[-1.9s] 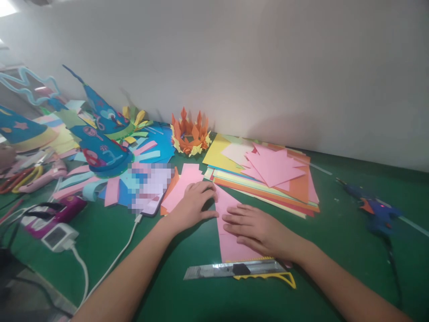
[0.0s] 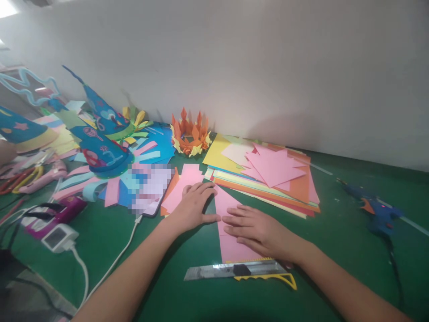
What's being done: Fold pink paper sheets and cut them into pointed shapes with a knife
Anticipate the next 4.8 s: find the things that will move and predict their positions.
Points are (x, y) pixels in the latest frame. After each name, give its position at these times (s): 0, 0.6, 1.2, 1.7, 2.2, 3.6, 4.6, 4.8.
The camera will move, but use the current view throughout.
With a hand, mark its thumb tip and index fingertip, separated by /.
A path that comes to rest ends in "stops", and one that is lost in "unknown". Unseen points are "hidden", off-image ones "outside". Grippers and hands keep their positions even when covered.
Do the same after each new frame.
left hand: (220, 218)/(218, 196) (221, 221)/(218, 194) (220, 219)/(218, 193) (221, 226)/(218, 195) (226, 232)/(221, 192) (221, 200)/(217, 197) (222, 198)/(223, 203) (205, 187)/(207, 194)

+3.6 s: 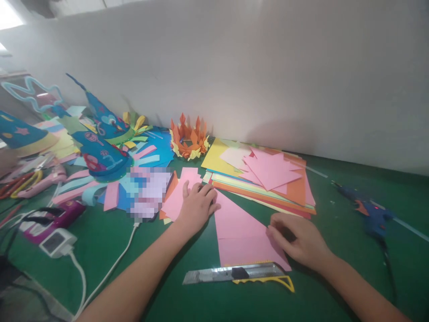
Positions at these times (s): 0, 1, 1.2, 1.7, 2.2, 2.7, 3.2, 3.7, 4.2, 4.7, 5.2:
pink paper sheet: (244, 234) (244, 235) (242, 232) (242, 235) (226, 201) (252, 184) (218, 216) (222, 208) (220, 212) (223, 210) (225, 209)
left hand: (219, 203)/(215, 200) (220, 201)/(221, 207) (203, 190)/(205, 197) (218, 199)/(223, 202) (189, 180)/(193, 183) (203, 185)/(208, 187) (211, 196)/(216, 184) (218, 205)/(221, 209) (212, 198)/(217, 206) (214, 222)/(222, 201) (216, 212)/(225, 218)
right hand: (268, 226)/(273, 233) (239, 207)/(240, 214) (242, 206)/(245, 212) (238, 206)/(240, 212) (251, 190)/(254, 194) (251, 199)/(250, 190) (242, 216)/(231, 219) (235, 223)/(236, 223) (231, 214)/(238, 217) (232, 214)/(246, 219) (232, 209)/(231, 201)

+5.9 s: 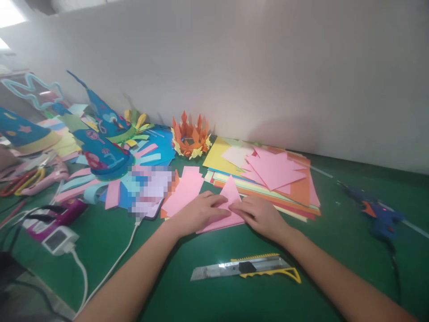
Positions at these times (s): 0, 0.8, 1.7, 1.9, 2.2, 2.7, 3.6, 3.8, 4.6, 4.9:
left hand: (219, 211)/(231, 214) (220, 218)/(229, 215) (219, 216)/(229, 216) (218, 216)/(230, 212) (217, 220)/(230, 208) stops
right hand: (237, 210)/(229, 210) (241, 209)/(234, 210) (234, 234)/(219, 224) (236, 228)/(222, 219) (238, 227)/(223, 219) (238, 232)/(223, 225) (255, 229)/(237, 218) (256, 229)/(237, 218) (249, 232)/(235, 224) (250, 232)/(236, 229)

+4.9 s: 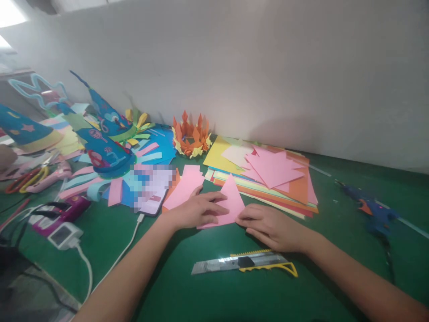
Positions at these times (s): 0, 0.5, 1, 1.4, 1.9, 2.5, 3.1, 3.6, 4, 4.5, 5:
left hand: (218, 220)/(228, 215) (217, 219)/(228, 215) (218, 219)/(228, 216) (218, 219)/(229, 215) (218, 222)/(229, 215) (218, 222)/(229, 215) (205, 210)/(226, 214) (209, 211)/(228, 212) (211, 210)/(226, 213) (221, 230)/(228, 212) (217, 224)/(227, 199)
right hand: (248, 228)/(235, 226) (238, 229)/(229, 230) (261, 232)/(247, 230) (254, 226)/(237, 217) (257, 228)/(240, 220) (258, 227)/(243, 222) (232, 232)/(221, 226) (217, 237)/(203, 230) (213, 238)/(199, 232) (265, 221)/(256, 222) (263, 265)/(233, 251)

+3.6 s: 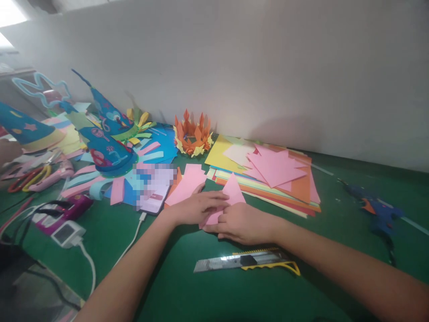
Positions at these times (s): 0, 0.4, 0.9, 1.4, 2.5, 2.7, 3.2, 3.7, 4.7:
yellow utility knife: (248, 260) (248, 260) (248, 260) (249, 259) (272, 210) (273, 210) (274, 212) (275, 217) (259, 226)
left hand: (212, 210)/(231, 211) (213, 209)/(229, 212) (224, 228)/(231, 211) (220, 223)/(230, 198) (225, 208)/(227, 212) (224, 210)/(230, 209) (223, 215)/(231, 210) (222, 215)/(230, 211) (218, 208)/(231, 211)
right hand: (219, 236)/(205, 228) (216, 237)/(202, 231) (268, 220)/(259, 221) (267, 264)/(237, 250) (266, 214)/(252, 208) (269, 213)/(253, 210) (273, 216)/(256, 213) (276, 221)/(259, 217) (259, 229)/(245, 224)

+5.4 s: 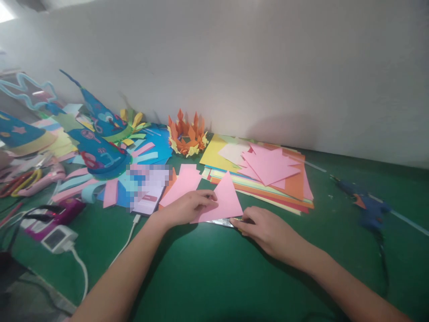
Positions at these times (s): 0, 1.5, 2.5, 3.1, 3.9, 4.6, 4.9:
pink paper sheet: (224, 201) (223, 201) (223, 202) (224, 200) (226, 201) (227, 199) (228, 193)
yellow utility knife: (245, 224) (237, 227) (232, 232) (249, 220) (310, 179) (317, 186) (317, 186)
left hand: (215, 206)/(220, 214) (213, 207)/(223, 209) (209, 207)/(221, 208) (219, 220)/(225, 205) (213, 220)/(228, 201) (222, 218)/(231, 200) (215, 203)/(218, 192)
right hand: (244, 228)/(230, 222) (235, 230)/(225, 225) (229, 235)/(219, 230) (252, 224)/(235, 221) (296, 177)/(294, 164) (240, 208)/(229, 195) (248, 201)/(237, 189)

